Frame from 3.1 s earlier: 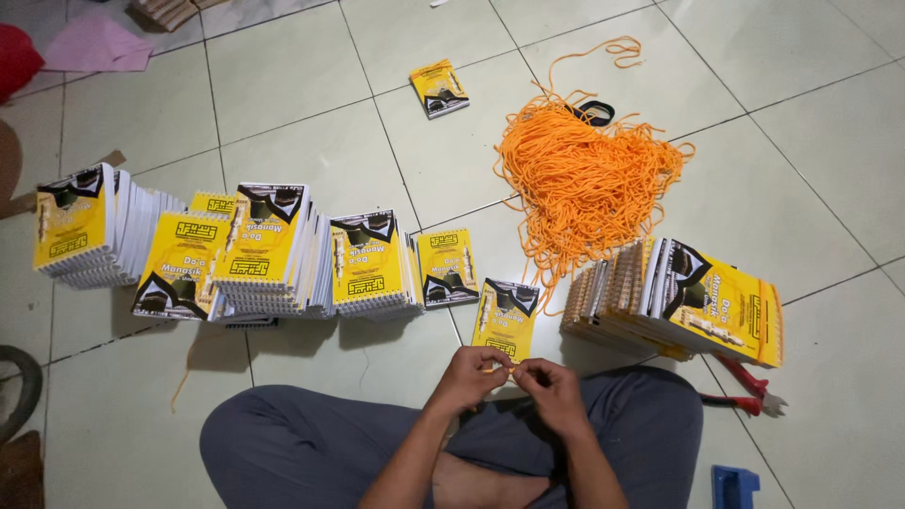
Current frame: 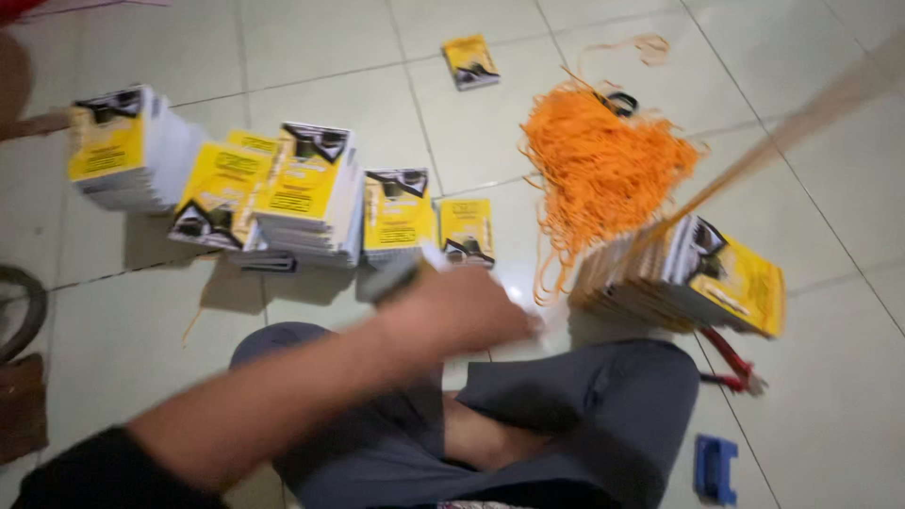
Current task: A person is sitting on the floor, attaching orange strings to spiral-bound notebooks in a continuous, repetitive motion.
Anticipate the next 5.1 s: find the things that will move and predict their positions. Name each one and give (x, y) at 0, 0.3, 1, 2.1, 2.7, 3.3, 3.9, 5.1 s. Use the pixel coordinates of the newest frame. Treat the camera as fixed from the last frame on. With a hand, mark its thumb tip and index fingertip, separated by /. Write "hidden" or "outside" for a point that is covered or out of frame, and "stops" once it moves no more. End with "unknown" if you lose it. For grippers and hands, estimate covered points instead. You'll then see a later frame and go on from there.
yellow spiral notebook: (406, 276) (516, 223) (560, 344) (630, 463) (630, 458) (624, 455) (633, 421) (739, 279)
orange string: hidden (501, 212) (639, 328) (655, 407) (660, 414) (658, 422) (659, 393) (780, 296)
left hand: (543, 331)/(491, 338) (526, 279)/(515, 267) (623, 352)/(622, 359) (655, 435)/(650, 423) (652, 411)/(647, 417) (654, 414)/(653, 409) (630, 388)/(618, 356) (584, 279)/(585, 276)

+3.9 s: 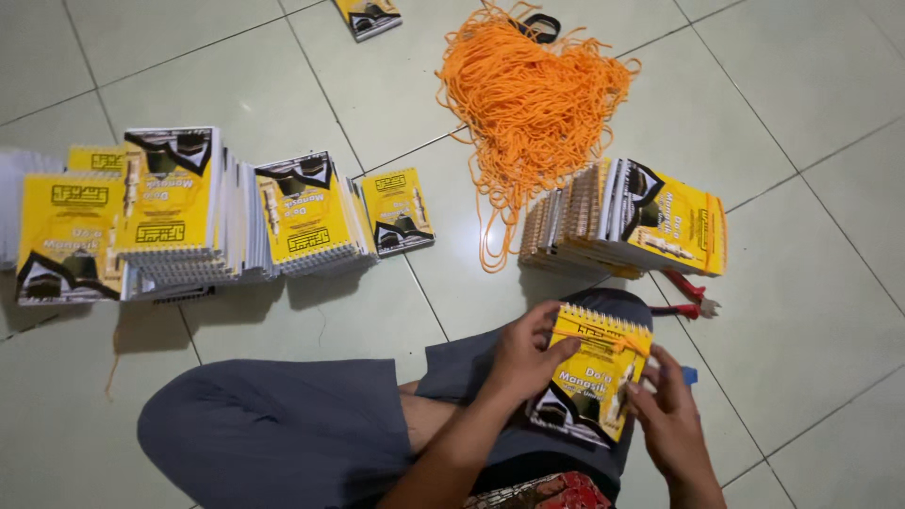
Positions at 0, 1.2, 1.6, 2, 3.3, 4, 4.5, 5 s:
yellow spiral notebook: (590, 375) (674, 212) (658, 215) (666, 213) (665, 206) stops
orange string: (611, 341) (716, 224) (701, 218) (709, 220) stops
orange string: hidden hidden hidden hidden (486, 294) (536, 375) (523, 368) (522, 357)
left hand: (578, 348)/(564, 315) (515, 245)/(517, 239) (643, 206)/(602, 191) (648, 196)/(582, 178) (483, 332)/(474, 343) (327, 351)/(317, 370) (478, 379)/(470, 379) (444, 242)/(416, 210)
right hand: (632, 390)/(652, 354) (785, 220)/(742, 214) (778, 197)/(677, 213) (800, 202)/(678, 191) (512, 357)/(538, 301) (760, 414)/(755, 417) (517, 382)/(525, 316) (517, 339)/(513, 337)

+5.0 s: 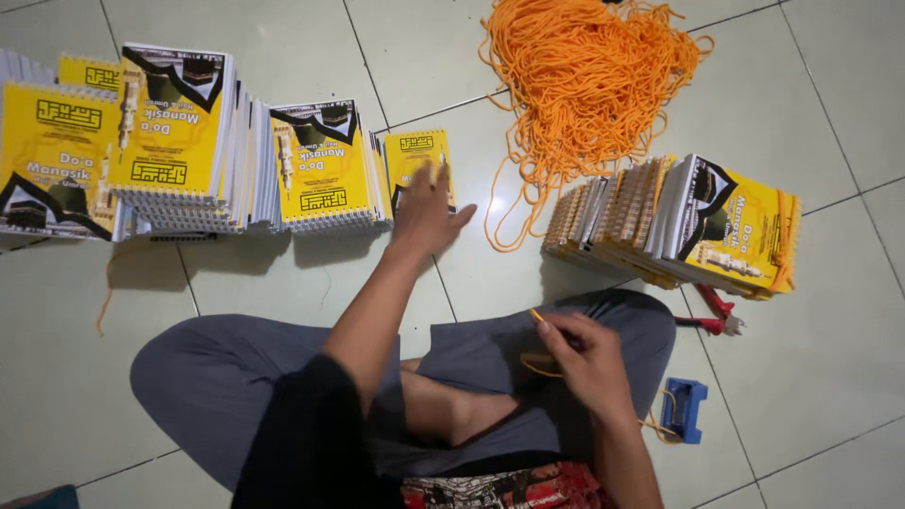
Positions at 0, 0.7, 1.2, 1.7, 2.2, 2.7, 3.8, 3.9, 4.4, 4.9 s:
yellow spiral notebook: (420, 167) (480, 274) (478, 318) (416, 315) (414, 334) (414, 346) stops
orange string: (542, 353) (534, 373) (667, 451) (578, 359) (458, 346) (421, 345) (428, 359) (424, 357) (430, 354) (423, 342)
left hand: (474, 216)/(447, 176) (437, 286)/(443, 284) (469, 305)/(477, 276) (390, 305)/(417, 277) (400, 328)/(425, 312) (393, 339)/(430, 322) (399, 337)/(430, 318) (395, 336)/(430, 320) (391, 335)/(434, 302) (403, 333)/(437, 305)
right hand: (539, 334)/(535, 331) (545, 276)/(521, 287) (498, 298)/(508, 294) (558, 293)/(555, 285) (475, 364)/(497, 333) (437, 355)/(451, 335) (442, 363)/(467, 375) (441, 359)/(460, 375) (456, 371)/(475, 387) (438, 355)/(452, 368)

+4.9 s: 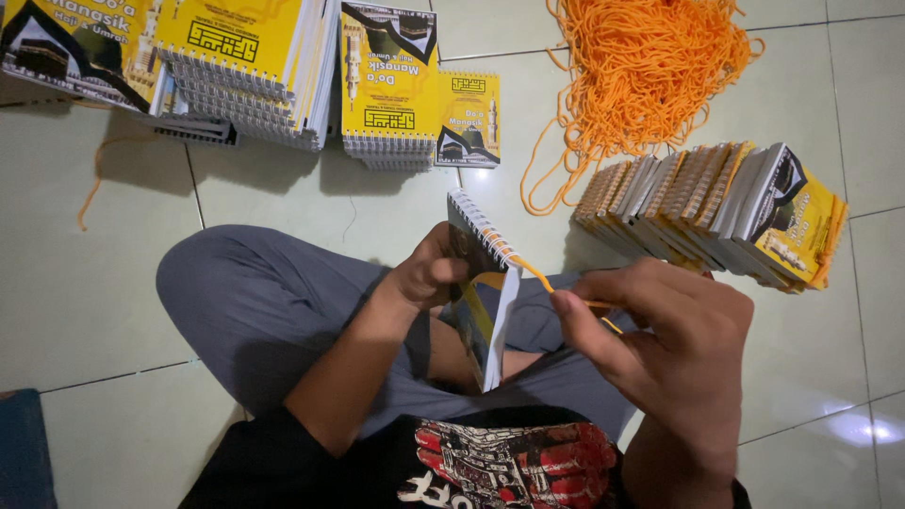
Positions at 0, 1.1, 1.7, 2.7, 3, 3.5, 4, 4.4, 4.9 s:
yellow spiral notebook: (485, 290) (506, 262) (559, 188) (523, 182) stops
orange string: (544, 281) (517, 214) (538, 183) (548, 309) (602, 322) (568, 272) (549, 255) (554, 249) (553, 266)
left hand: (471, 277)/(503, 254) (521, 262)/(502, 203) (401, 194)/(421, 248) (506, 299)/(513, 303) (474, 255)/(471, 272) (553, 313)/(554, 320) (561, 275)/(559, 270) (559, 257)/(556, 263) (558, 285)/(555, 288)
right hand: (561, 296)/(576, 311) (534, 256)/(543, 227) (565, 202)/(580, 189) (593, 347)/(583, 357) (803, 442)/(810, 463) (609, 297)/(608, 288) (564, 287)/(571, 276) (570, 284)/(569, 274) (582, 297)/(587, 259)

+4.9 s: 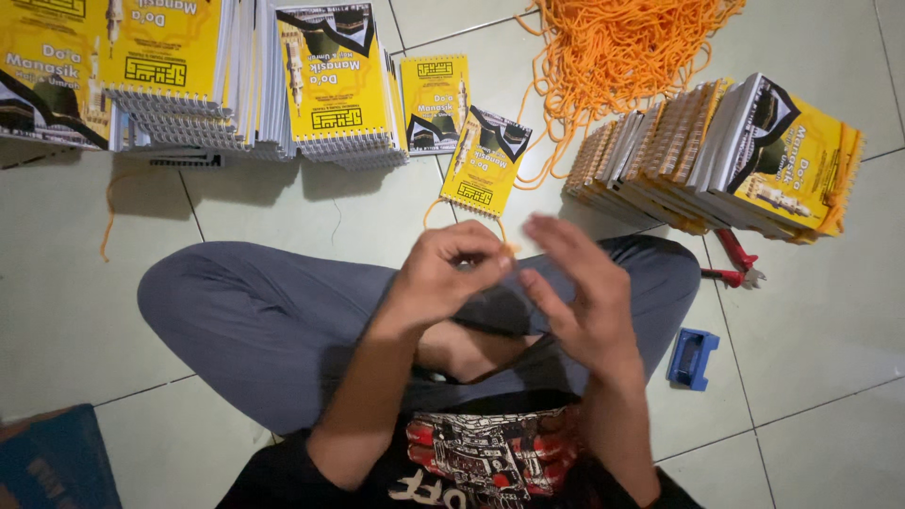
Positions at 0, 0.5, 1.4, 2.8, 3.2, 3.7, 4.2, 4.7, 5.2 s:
orange string: (506, 247) (506, 289) (519, 246) (493, 243) (520, 276) (520, 253) (529, 261) (517, 268) (526, 268)
left hand: (513, 266)/(512, 270) (506, 311)/(511, 315) (515, 268)/(525, 249) (527, 299)/(539, 287) (513, 278)/(525, 283) (522, 265)/(524, 261) (523, 274)/(533, 267) (529, 290)/(530, 276) (524, 285)/(530, 279)
right hand: (527, 277)/(526, 237) (516, 305)/(514, 298) (517, 285)/(517, 280) (536, 279)/(533, 274) (525, 292)/(541, 271) (522, 276)/(530, 262) (541, 273)/(542, 269) (536, 277)/(537, 277) (536, 279)/(535, 283)

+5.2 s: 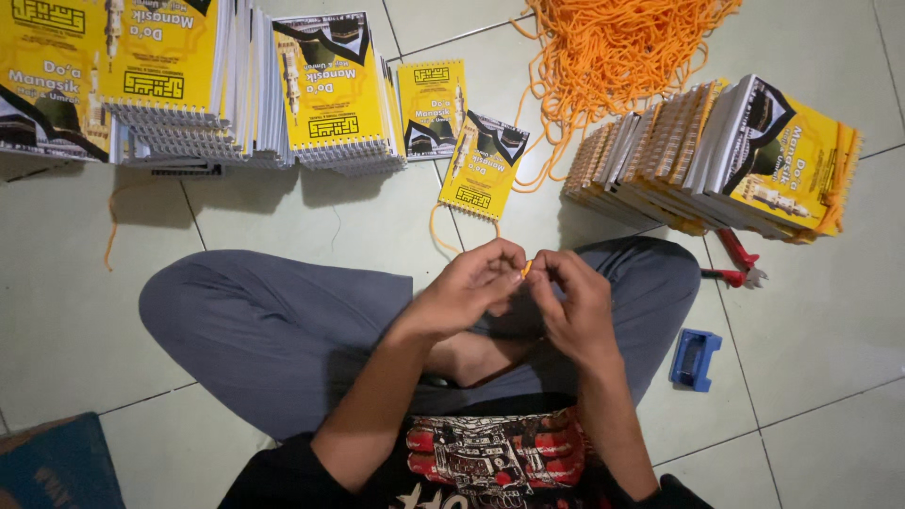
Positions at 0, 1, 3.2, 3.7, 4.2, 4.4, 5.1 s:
yellow spiral notebook: (484, 165) (484, 165) (430, 193) (301, 91) (563, 444) (513, 282) (577, 258)
orange string: (525, 267) (524, 246) hidden hidden (690, 216) (546, 232) (627, 244)
left hand: (522, 285)/(528, 279) (516, 275)/(522, 268) (410, 192)/(401, 202) (271, 71)/(248, 31) (514, 397)/(529, 383) (432, 303)/(416, 253) (595, 263)/(611, 251)
right hand: (534, 278)/(533, 283) (543, 269)/(524, 252) unknown

